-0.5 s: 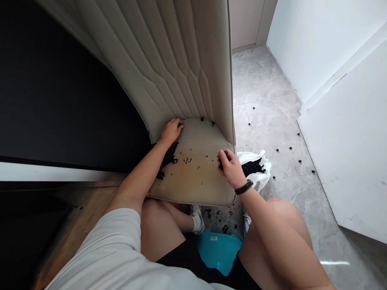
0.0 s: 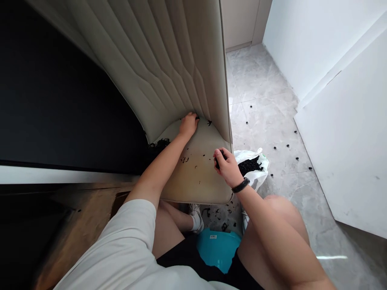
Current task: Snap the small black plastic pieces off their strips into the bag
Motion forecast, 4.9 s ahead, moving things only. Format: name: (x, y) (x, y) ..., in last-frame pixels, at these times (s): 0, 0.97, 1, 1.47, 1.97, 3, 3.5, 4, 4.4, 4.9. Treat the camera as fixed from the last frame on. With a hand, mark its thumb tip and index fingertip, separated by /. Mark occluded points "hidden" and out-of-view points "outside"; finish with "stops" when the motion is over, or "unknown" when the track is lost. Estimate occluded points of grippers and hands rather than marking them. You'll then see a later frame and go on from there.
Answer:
handful of small black plastic pieces: (220, 160) (257, 170) (256, 170) hidden hidden hidden hidden hidden hidden hidden
small black plastic piece: hidden hidden hidden hidden hidden (290, 208) (290, 208) (290, 208) (290, 208) (283, 189)
left hand: (197, 119)/(199, 118) (250, 164)/(254, 165) (249, 165)/(253, 165) (237, 169)/(232, 166) (244, 171)/(251, 176) unknown
right hand: (214, 148)/(214, 158) (258, 160)/(257, 166) (256, 161)/(256, 166) (255, 156)/(251, 160) unknown

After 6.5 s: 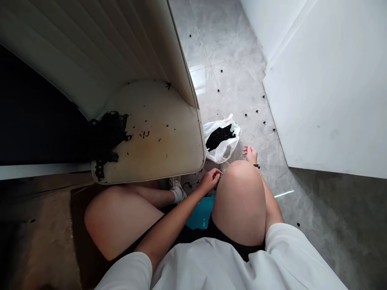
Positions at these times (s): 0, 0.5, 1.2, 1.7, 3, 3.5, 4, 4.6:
tangle of empty black plastic strips: (109, 137) (109, 137) (109, 137) (102, 132) hidden outside outside (142, 278)
left hand: (219, 175)/(221, 176) (202, 195)/(205, 192) (98, 167)/(87, 165) (96, 148)/(88, 146) outside/(5, 93) outside unknown

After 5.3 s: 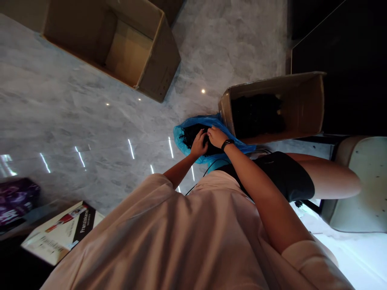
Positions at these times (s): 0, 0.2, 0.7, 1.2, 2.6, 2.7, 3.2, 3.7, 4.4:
tangle of empty black plastic strips: (206, 141) (207, 142) (204, 140) (207, 144) (219, 151) (219, 151) hidden hidden hidden
left hand: (208, 143)/(208, 133) (204, 144)/(205, 135) (196, 139)/(196, 126) (205, 150)/(209, 146) unknown
right hand: (209, 134)/(207, 135) (210, 138)/(209, 140) (210, 150)/(211, 146) (212, 155)/(213, 151) (184, 165)/(178, 159) (189, 160)/(186, 153) (212, 176)/(219, 190) (277, 207)/(271, 202) (353, 211)/(351, 197)

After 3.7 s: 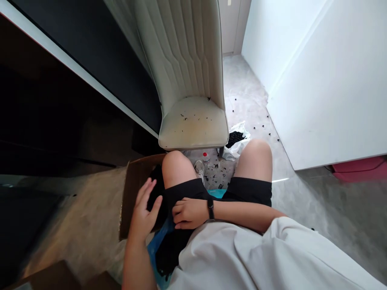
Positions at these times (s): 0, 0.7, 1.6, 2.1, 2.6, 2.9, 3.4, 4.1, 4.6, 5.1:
left hand: (161, 197)/(157, 181) (188, 184)/(192, 177) (173, 184)/(175, 179) stops
right hand: (174, 230)/(180, 226) (194, 148)/(189, 146) (183, 130)/(177, 124) (178, 146)/(169, 147) (184, 128)/(179, 123) (185, 135)/(177, 129) (189, 125)/(183, 118) (187, 120)/(183, 114) (194, 124)/(186, 118) (198, 128)/(190, 123)

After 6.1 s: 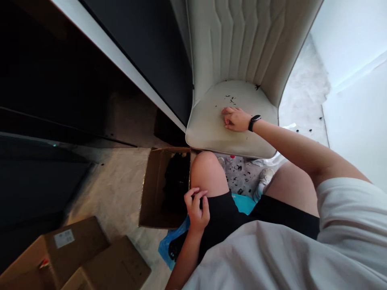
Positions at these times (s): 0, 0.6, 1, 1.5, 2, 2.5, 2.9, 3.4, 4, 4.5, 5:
left hand: (202, 197)/(205, 192) (200, 197)/(202, 192) (199, 197)/(202, 193) (199, 196)/(202, 192) (199, 196)/(202, 192) (199, 196)/(203, 192) (200, 196)/(202, 192) (200, 196)/(202, 193) (200, 197)/(202, 193) (200, 196)/(203, 191) (190, 198)/(192, 193)
right hand: (224, 126)/(226, 125) (235, 131)/(226, 124) (232, 127)/(230, 126) (231, 113)/(232, 112) (230, 121)/(230, 122) (233, 87)/(234, 89) (248, 92)/(249, 87) (238, 119)/(256, 115) (230, 116)/(245, 107) (244, 127)/(251, 113) (247, 128)/(245, 115)

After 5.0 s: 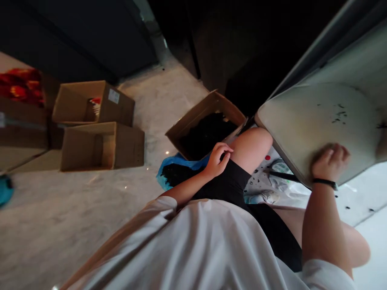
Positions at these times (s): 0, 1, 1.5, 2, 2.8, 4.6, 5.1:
bunch of black plastic strips with pieces: hidden (215, 121) (216, 120) (213, 124) (189, 113) outside (381, 115)
left hand: (228, 154)/(231, 153) (212, 125)/(208, 119) (214, 124)/(209, 121) (205, 123)/(209, 127) (176, 104)/(186, 107) outside (366, 92)/(363, 93)
right hand: (329, 153)/(337, 141) (222, 120)/(225, 119) (216, 131)/(227, 124) (212, 137)/(215, 134) (197, 121)/(199, 117) outside (342, 159)/(349, 149)

